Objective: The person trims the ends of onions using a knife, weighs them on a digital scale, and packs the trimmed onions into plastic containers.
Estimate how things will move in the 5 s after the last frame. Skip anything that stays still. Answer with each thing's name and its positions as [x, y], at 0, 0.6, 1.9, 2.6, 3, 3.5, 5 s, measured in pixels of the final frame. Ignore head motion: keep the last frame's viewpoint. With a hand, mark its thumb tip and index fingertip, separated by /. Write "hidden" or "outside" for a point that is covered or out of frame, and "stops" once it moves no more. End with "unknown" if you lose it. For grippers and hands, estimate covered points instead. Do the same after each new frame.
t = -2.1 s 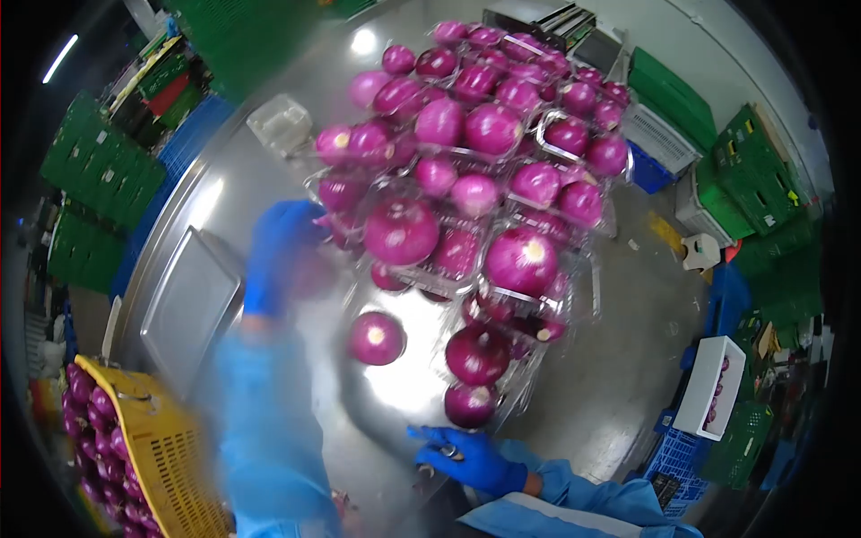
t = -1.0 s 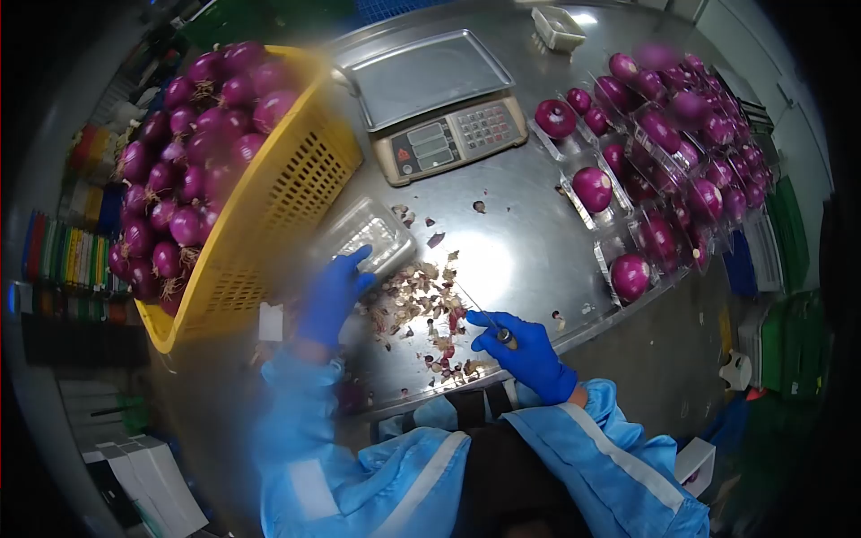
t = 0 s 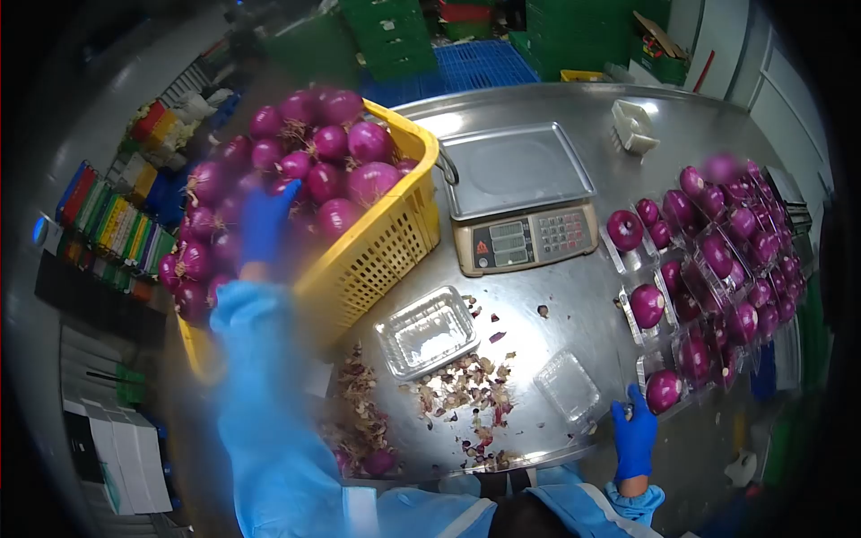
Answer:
small knife: [628, 408] [483, 436] [475, 466] [471, 436] [570, 204] [567, 162] [479, 449]
dark red onion: hidden [446, 419] [443, 469] [455, 439] [536, 234] [547, 171] [558, 210]
left hand: [298, 187]/[270, 187] [445, 451]/[448, 380] [405, 455]/[448, 447] [472, 456]/[428, 398] [308, 358]/[279, 323] [217, 196]/[213, 149] [414, 478]/[411, 432]
right hand: [613, 408]/[633, 386] [506, 448]/[513, 428] [487, 480]/[501, 463] [451, 459]/[453, 402] [541, 237]/[551, 212] [546, 166]/[563, 159] [494, 462]/[504, 455]

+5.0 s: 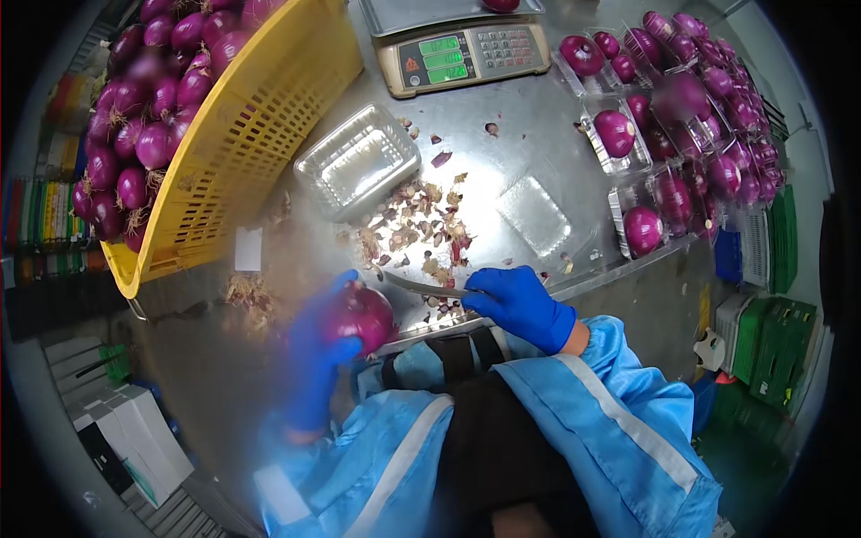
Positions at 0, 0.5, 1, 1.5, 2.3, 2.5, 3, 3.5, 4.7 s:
small knife: [437, 289] [400, 310] [445, 265] [412, 322] [405, 276] [403, 292] [443, 275] outside [568, 250]
dark red onion: [500, 4] [500, 4] [500, 4] [500, 4] [500, 4] [500, 4] [500, 4] outside [560, 227]
large red onion: [358, 319] [365, 306] [351, 323] [374, 331] [402, 316] [407, 318] [367, 269] [428, 180] [495, 199]
left hand: [353, 337]/[346, 278] [316, 303]/[374, 281] [302, 320]/[350, 291] [318, 321]/[378, 301] [428, 342]/[368, 266] [432, 330]/[381, 258] [389, 292]/[348, 239] [449, 212]/[408, 148] [472, 186]/[473, 177]
right hand: [459, 305]/[471, 296] [425, 322]/[435, 294] [456, 293]/[462, 288] [436, 336]/[442, 304] [415, 321]/[407, 261] [408, 318]/[401, 281] [441, 297]/[435, 252] outside [555, 254]/[560, 253]

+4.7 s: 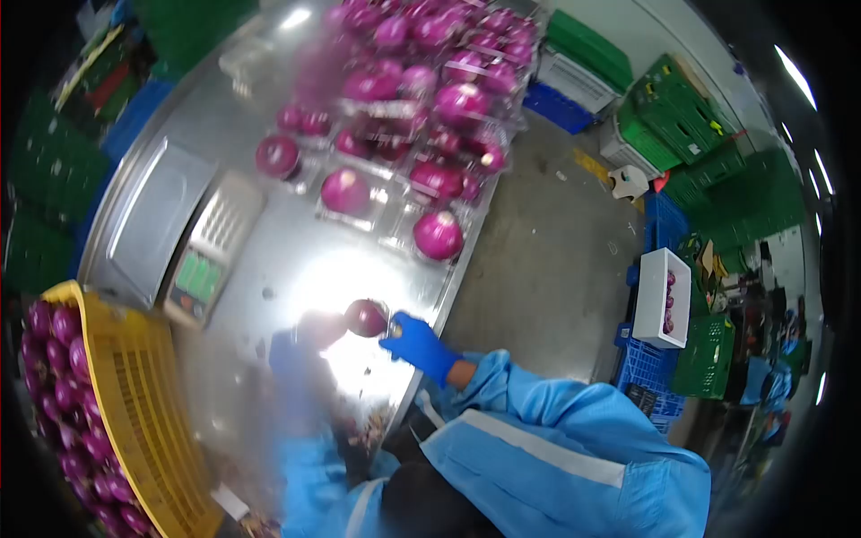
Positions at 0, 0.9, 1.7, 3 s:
small knife: [390, 324] [561, 74] [532, 23] hidden
dark red onion: [366, 319] [518, 56] [512, 5] hidden
large red onion: [320, 332] [464, 70] outside hidden
clear plastic container: [350, 343] [482, 68] [495, 5] hidden
left hand: [298, 342]/[292, 334] [448, 140]/[420, 131] [405, 151]/[408, 156] [289, 331]/[265, 309]
right hand: [382, 341]/[389, 331] [548, 73]/[549, 75] [525, 14]/[521, 14] [461, 108]/[451, 92]

